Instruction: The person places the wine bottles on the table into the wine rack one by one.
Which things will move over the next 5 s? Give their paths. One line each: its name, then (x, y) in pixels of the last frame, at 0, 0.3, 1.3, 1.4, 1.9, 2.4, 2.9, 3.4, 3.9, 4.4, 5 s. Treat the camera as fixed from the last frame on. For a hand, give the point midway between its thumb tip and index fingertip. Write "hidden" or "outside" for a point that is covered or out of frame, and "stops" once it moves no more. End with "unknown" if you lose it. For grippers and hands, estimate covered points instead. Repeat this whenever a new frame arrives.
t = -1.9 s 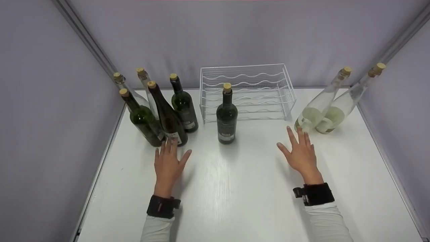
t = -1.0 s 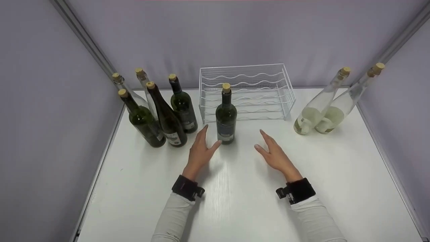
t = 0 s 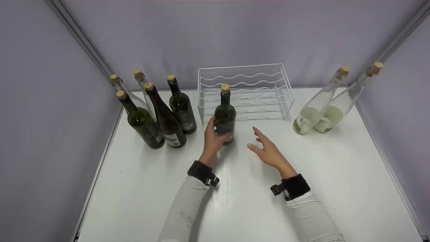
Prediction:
green wine bottle with cream label: (225, 118) (227, 121) (234, 133) (235, 134) (237, 139) (238, 144) (238, 148) (240, 147) (245, 146) (255, 140) (263, 134)
left hand: (224, 122) (225, 126) (225, 133) (226, 134) (228, 139) (231, 143) (231, 145) (232, 145) (234, 144) (242, 148) (246, 152)
right hand: (250, 136) (252, 135) (266, 130) (267, 130) (267, 142) (260, 153) (257, 156) (259, 156) (264, 156) (271, 154) (278, 151)

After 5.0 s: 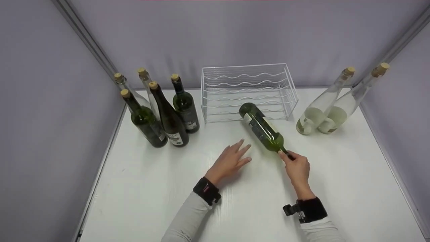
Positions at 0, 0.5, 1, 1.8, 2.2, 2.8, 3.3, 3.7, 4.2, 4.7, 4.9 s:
green wine bottle with cream label: (267, 134) (274, 131) (279, 126) (279, 118) (279, 116) (278, 111) (277, 109) stops
left hand: (249, 151) (253, 148) (259, 146) (261, 143) (261, 142) unknown
right hand: (281, 151) (285, 150) (288, 146) (284, 138) (283, 134) (283, 131) (282, 128) stops

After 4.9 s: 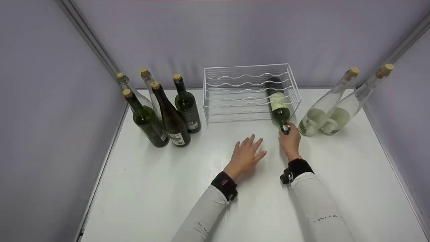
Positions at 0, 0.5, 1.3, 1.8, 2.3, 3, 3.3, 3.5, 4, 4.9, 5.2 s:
right hand: (283, 127) (284, 126) (281, 126) (282, 126) (276, 130) (250, 137) (241, 140) (237, 141) (231, 141) (225, 139) unknown

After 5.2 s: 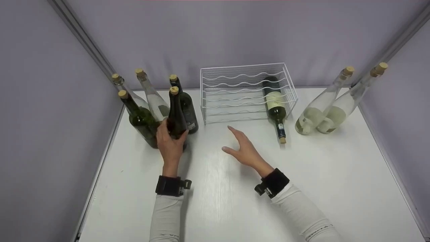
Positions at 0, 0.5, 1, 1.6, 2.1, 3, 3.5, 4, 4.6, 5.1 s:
tall brown tapered wine bottle: (176, 124) (185, 128) (192, 134) (203, 141) (211, 146) (217, 149) (223, 149) (233, 147) (244, 138) (252, 132)
left hand: (176, 124) (185, 127) (193, 133) (205, 141) (212, 146) (218, 148) (224, 147) (232, 150) stops

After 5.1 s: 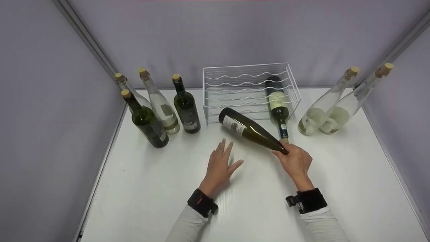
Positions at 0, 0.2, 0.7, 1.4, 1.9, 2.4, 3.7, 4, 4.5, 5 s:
tall brown tapered wine bottle: (254, 132) (258, 130) (264, 126) (266, 122) (263, 118) (262, 115) (261, 110) stops
right hand: (275, 147) (278, 145) (282, 144) (279, 144) (275, 140) (270, 137) (265, 130) (264, 130) (263, 130) (262, 132)

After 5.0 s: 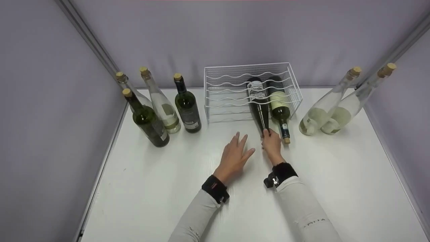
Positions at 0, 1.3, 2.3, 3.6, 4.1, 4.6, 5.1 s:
right hand: (263, 132) (260, 134) (266, 132) (319, 123) (326, 111) (326, 108) (321, 111)

